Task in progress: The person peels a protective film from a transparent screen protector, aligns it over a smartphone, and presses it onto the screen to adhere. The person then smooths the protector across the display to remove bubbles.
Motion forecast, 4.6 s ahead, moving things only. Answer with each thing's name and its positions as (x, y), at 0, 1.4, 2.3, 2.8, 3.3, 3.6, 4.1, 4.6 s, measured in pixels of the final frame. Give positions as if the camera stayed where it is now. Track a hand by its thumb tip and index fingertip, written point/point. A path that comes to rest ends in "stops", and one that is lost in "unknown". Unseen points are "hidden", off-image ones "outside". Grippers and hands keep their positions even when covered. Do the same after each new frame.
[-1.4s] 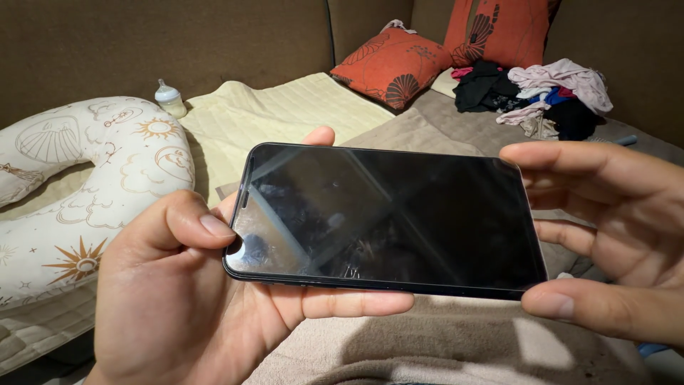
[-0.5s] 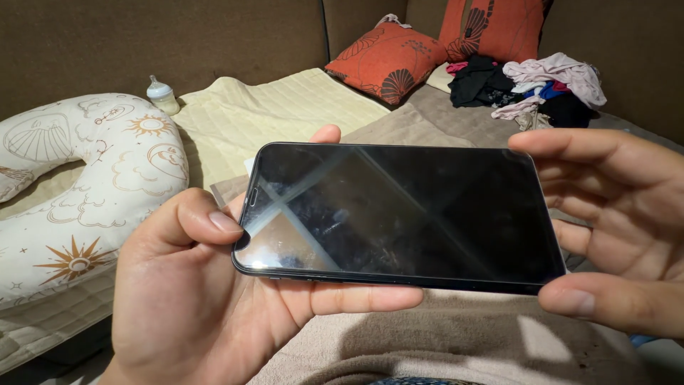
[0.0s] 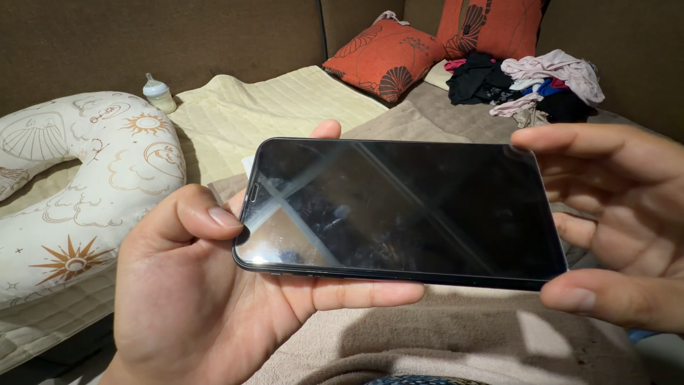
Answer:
left hand: (222, 219)/(339, 134) (227, 182)/(348, 133) (219, 169)/(355, 130) (223, 153)/(348, 128) (216, 143)/(345, 127) (209, 146)/(342, 130) (221, 145)/(348, 129) (224, 143)/(355, 131)
right hand: (546, 287)/(522, 138) (568, 290)/(529, 128) (566, 276)/(570, 92) (633, 236)/(583, 178) (618, 271)/(563, 243) (618, 253)/(558, 222) (627, 229)/(574, 193) (629, 258)/(570, 211)

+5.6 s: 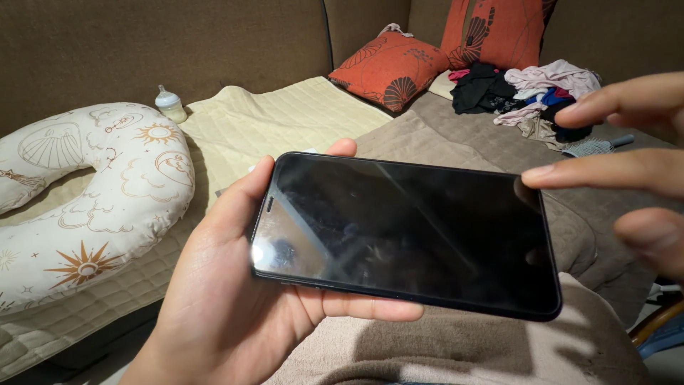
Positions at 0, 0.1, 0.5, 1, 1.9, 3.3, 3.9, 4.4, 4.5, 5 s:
black smartphone: (404, 234) (412, 235) (408, 234) (409, 237) (403, 245) (422, 255) (426, 238) (426, 257) stops
transparent screen protector: (405, 231) (413, 232) (409, 231) (410, 233) (404, 241) (422, 252) (426, 236) (426, 255) stops
left hand: (265, 168)/(360, 149) (266, 170)/(361, 150) (263, 169)/(357, 152) (269, 170)/(359, 154) (272, 172)/(361, 161) (300, 182)/(393, 158) (302, 186)/(397, 169) (299, 187)/(394, 178) (299, 185)/(390, 180) (297, 179)/(383, 171)

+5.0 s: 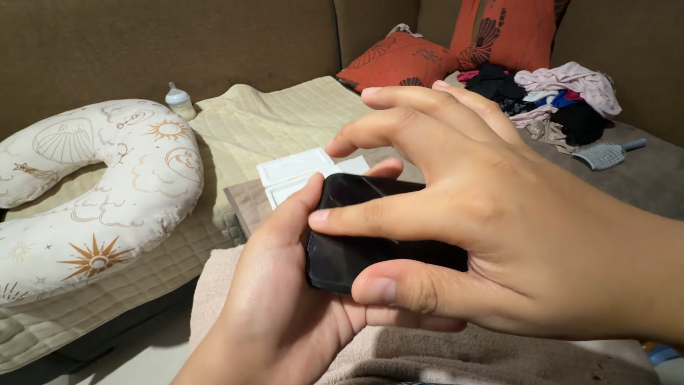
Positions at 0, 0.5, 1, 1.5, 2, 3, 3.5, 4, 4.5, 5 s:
black smartphone: (436, 252) (423, 247) (416, 243) (422, 245) (419, 236) (413, 216) (416, 198) (407, 211) (393, 220) (405, 211)
transparent screen protector: (436, 250) (423, 246) (416, 240) (423, 242) (420, 233) (413, 213) (416, 197) (407, 210) (393, 219) (405, 210)
left hand: (309, 175)/(395, 168) (293, 185)/(381, 170) (293, 184)/(378, 168) (298, 182)/(384, 171) (286, 169)/(376, 156) (299, 130)/(397, 138) (350, 192)/(411, 178) (415, 300)/(413, 207) (316, 198)/(391, 190) (332, 159)/(435, 137)
right hand: (372, 304)/(330, 229) (418, 285)/(365, 245) (518, 265)/(445, 238) (630, 254)/(556, 237) (653, 164)/(581, 188) (511, 185)/(479, 192) (479, 207)/(440, 215) (457, 230)/(429, 231) (440, 254)/(407, 241) (452, 260)/(427, 246)

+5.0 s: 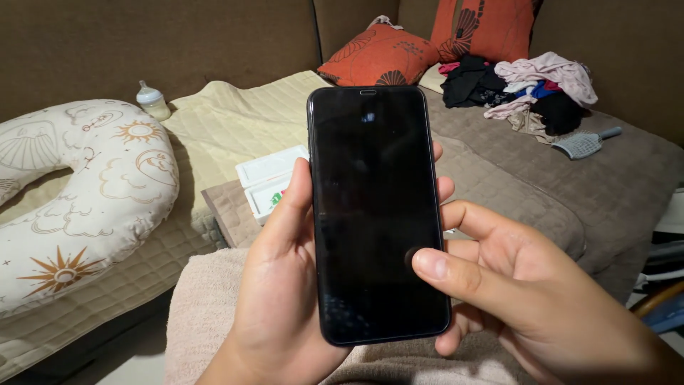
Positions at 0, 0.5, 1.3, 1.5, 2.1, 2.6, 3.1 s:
black smartphone: (377, 212) (388, 221) (350, 251) (349, 251) (350, 249) (367, 238) (378, 233)
transparent screen protector: (377, 211) (388, 220) (350, 250) (348, 250) (350, 248) (368, 237) (378, 232)
left hand: (297, 162)/(402, 135) (325, 181)/(376, 185) (331, 236)/(333, 235) (330, 238)/(330, 237) (330, 236)/(329, 235) (349, 223)/(346, 221) (361, 218)/(358, 216)
right hand: (427, 260)/(404, 245) (425, 228)/(402, 235) (365, 252)/(371, 250) (362, 252)/(369, 253) (364, 250)/(369, 251) (384, 239)/(386, 242) (395, 235)/(397, 240)

